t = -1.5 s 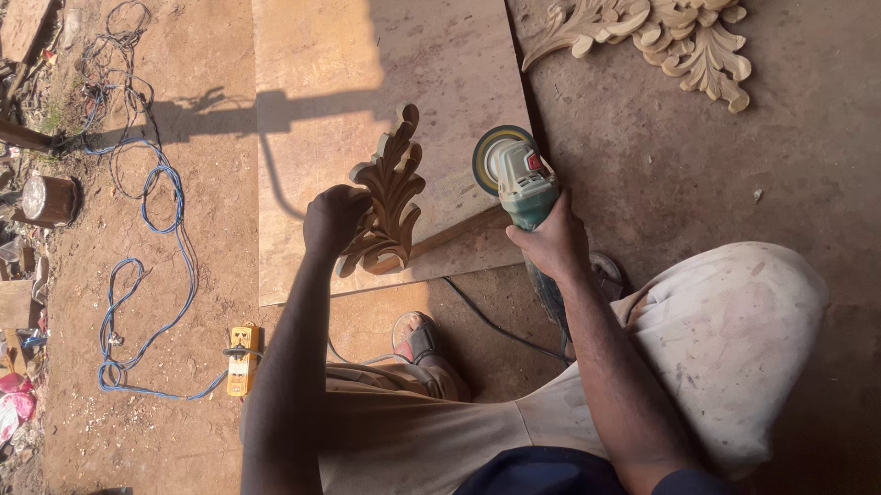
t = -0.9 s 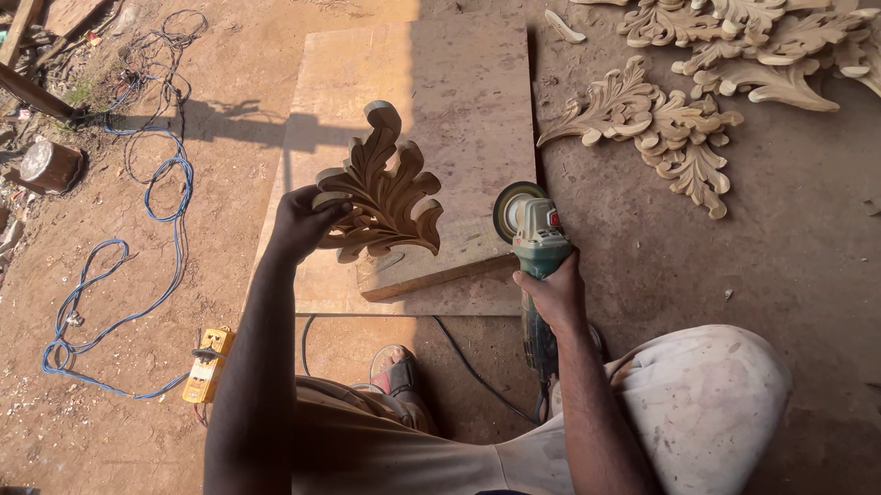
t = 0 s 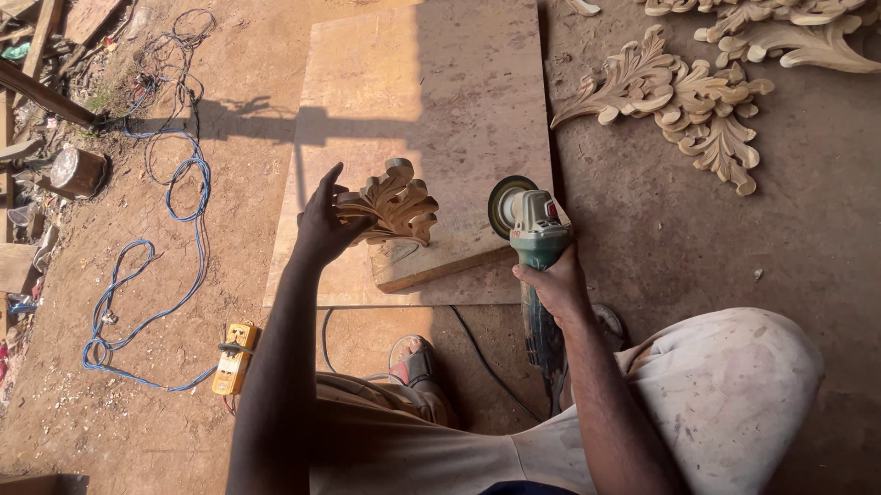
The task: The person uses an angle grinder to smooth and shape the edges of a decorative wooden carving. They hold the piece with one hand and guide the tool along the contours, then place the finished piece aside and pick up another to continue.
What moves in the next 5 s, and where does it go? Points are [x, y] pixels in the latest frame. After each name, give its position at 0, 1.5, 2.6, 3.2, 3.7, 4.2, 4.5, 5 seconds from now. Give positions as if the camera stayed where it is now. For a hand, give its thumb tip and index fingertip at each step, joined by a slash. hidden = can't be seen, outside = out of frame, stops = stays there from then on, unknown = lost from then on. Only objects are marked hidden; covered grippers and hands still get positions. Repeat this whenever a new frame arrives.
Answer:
green angle grinder: [537, 250] [520, 256] [536, 259] [523, 267] [531, 268] [524, 269] [529, 263] [507, 275]
carved wooden leaf ornament: [388, 208] [413, 216] [410, 215] [416, 222] [418, 218] [419, 214] [416, 224] [406, 229]
left hand: [377, 222]/[343, 170] [419, 212]/[403, 213] [425, 218]/[422, 211] [431, 222]/[430, 219] [428, 225]/[423, 220] [419, 223]/[414, 212] [407, 227]/[402, 214] [408, 234]/[407, 219]
right hand: [517, 268]/[543, 234] [504, 271]/[509, 254] [518, 276]/[545, 234] [503, 285]/[534, 242] [512, 282]/[539, 242] [508, 282]/[512, 256] [514, 275]/[516, 261] [494, 290]/[493, 257]

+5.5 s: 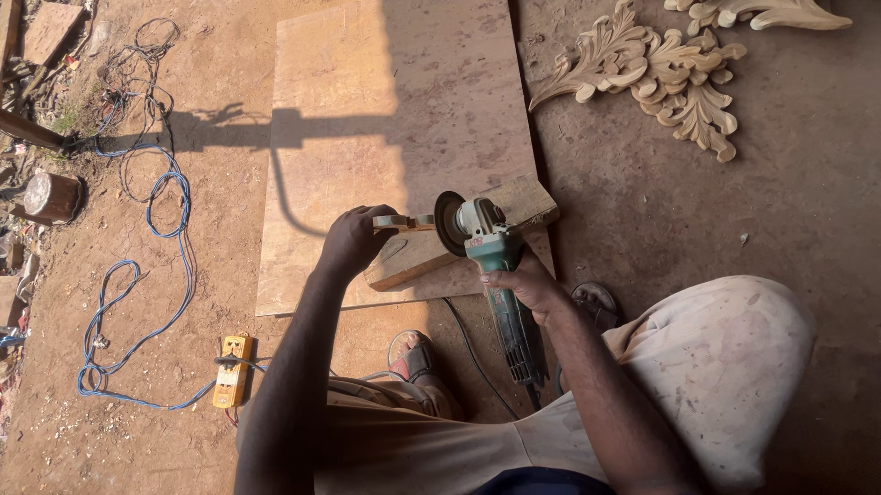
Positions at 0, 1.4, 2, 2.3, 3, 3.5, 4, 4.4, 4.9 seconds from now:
green angle grinder: [498, 265] [526, 253] [526, 254] [530, 252] [535, 250] [521, 252] [524, 254] [517, 253] [514, 256]
carved wooden leaf ornament: [392, 224] [427, 208] [452, 211] [454, 212] [435, 217] [433, 197] [433, 201] [418, 197] [392, 198]
left hand: [400, 229]/[397, 221] [424, 207]/[422, 208] [457, 213]/[455, 208] [455, 218]/[454, 210] [448, 216]/[453, 213] [421, 203]/[424, 191] [434, 206]/[437, 194] [420, 170]/[406, 152] [368, 179]/[362, 161]
right hand: [484, 282]/[486, 253] [507, 265]/[523, 235] [506, 270]/[546, 231] [511, 269]/[552, 230] [518, 268]/[558, 230] [505, 275]/[547, 231] [510, 275]/[546, 235] [506, 276]/[542, 236] [498, 278]/[538, 233]

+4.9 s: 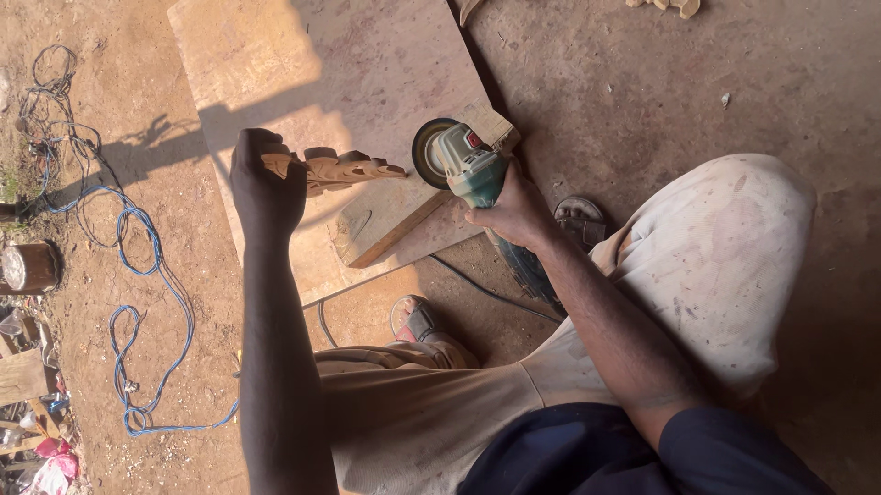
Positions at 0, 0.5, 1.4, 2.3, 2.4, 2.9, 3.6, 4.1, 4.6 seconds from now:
green angle grinder: [482, 187] [443, 206] [447, 211] [476, 177] [475, 173] [458, 185] [472, 159] [495, 153] [471, 173]
carved wooden leaf ornament: [328, 170] [321, 173] [322, 179] [313, 180] [321, 177] [333, 190] [341, 203] [351, 196] [340, 196]
left hand: [293, 158]/[277, 142] [312, 162]/[294, 162] [310, 163]/[293, 164] [236, 172]/[228, 181] [242, 178]/[239, 187] [275, 205]/[277, 215] [398, 248]/[387, 246] [331, 173]/[304, 170] [337, 127]/[317, 130]
right hand: [471, 216]/[501, 153] [435, 236]/[460, 181] [433, 230]/[442, 185] [456, 195]/[463, 165] [456, 191]/[469, 149] [438, 201]/[450, 158] [451, 172]/[473, 124] [475, 163]/[496, 126] [452, 186]/[471, 152]

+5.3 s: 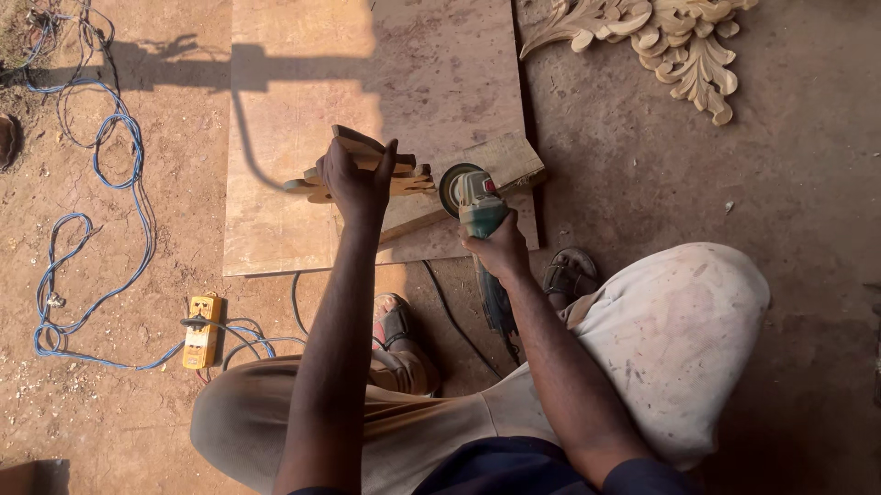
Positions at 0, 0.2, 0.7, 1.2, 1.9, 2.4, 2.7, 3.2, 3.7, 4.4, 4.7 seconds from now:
green angle grinder: [483, 227] [480, 229] [477, 230] [479, 234] [480, 235] [478, 240] [472, 241] [456, 242] [467, 242] [502, 224] [499, 227]
carved wooden leaf ornament: [365, 172] [376, 172] [383, 167] [389, 165] [396, 163] [374, 175] [347, 199] [334, 208] [343, 207] [376, 178] [388, 171]
left hand: [394, 140]/[360, 145] [420, 149]/[386, 153] [436, 146]/[404, 148] [450, 143]/[418, 138] [462, 146]/[429, 139] [402, 146]/[372, 144] [327, 172]/[298, 171] [315, 187]/[294, 190] [313, 187]/[293, 189] [412, 149]/[386, 158] [448, 150]/[422, 150]
right hand: [464, 239]/[499, 211] [463, 241]/[499, 210] [461, 243]/[496, 212] [460, 245]/[495, 217] [462, 244]/[492, 223] [460, 247]/[469, 237] [456, 249]/[481, 227] [441, 256]/[455, 224] [454, 249]/[456, 243] [481, 236]/[509, 204] [480, 240]/[492, 213]

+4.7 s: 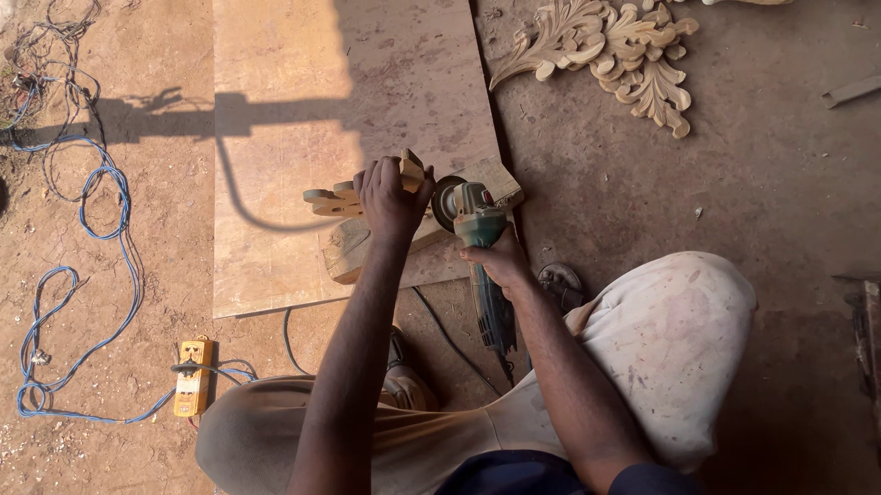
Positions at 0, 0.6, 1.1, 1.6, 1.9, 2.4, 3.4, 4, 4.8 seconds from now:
green angle grinder: [482, 242] [515, 232] [514, 232] [527, 236] [527, 244] [523, 248] [531, 245] [530, 211] [553, 191]
carved wooden leaf ornament: [372, 193] [461, 178] [482, 174] [467, 193] [465, 190] [465, 190] [442, 189] [378, 210] [335, 185]
left hand: [429, 171]/[403, 171] [486, 167]/[472, 162] [508, 173]/[488, 173] [507, 190]/[479, 183] [500, 196]/[481, 180] [497, 190]/[477, 182] [451, 181]/[431, 177] [367, 162]/[351, 169] [199, 213]/[204, 206]
right hand: [465, 256]/[475, 230] [499, 246]/[538, 211] [502, 249]/[535, 215] [511, 247]/[547, 216] [509, 257]/[543, 225] [505, 260]/[535, 231] [512, 251]/[520, 227] [508, 213]/[519, 185] [537, 195]/[548, 166]

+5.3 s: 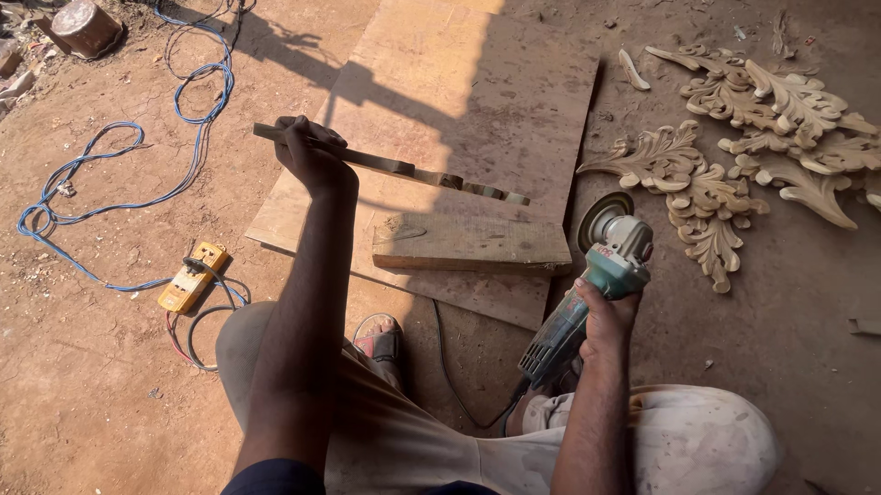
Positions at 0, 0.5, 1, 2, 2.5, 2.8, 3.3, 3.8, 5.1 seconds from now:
green angle grinder: [600, 283] [521, 280] [535, 281] [597, 275] [566, 277] [547, 278] [595, 278] [600, 281] [606, 279]
carved wooden leaf ornament: [399, 169] [405, 180] [403, 175] [415, 169] [409, 169] [403, 169] [407, 165] [389, 164] [447, 241]
left hand: [300, 119]/[300, 126] [367, 139]/[362, 146] [347, 138]/[346, 142] [297, 130]/[304, 136] [313, 127]/[314, 135] [316, 130]/[320, 135] [295, 128]/[299, 137] [268, 132]/[282, 143] [438, 276]/[394, 239]
right hand: [579, 283]/[612, 257] [497, 292]/[520, 256] [511, 291]/[538, 256] [569, 284]/[615, 254] [537, 290]/[575, 261] [522, 287]/[556, 256] [565, 283]/[610, 263] [573, 283]/[610, 258] [583, 276]/[631, 253]

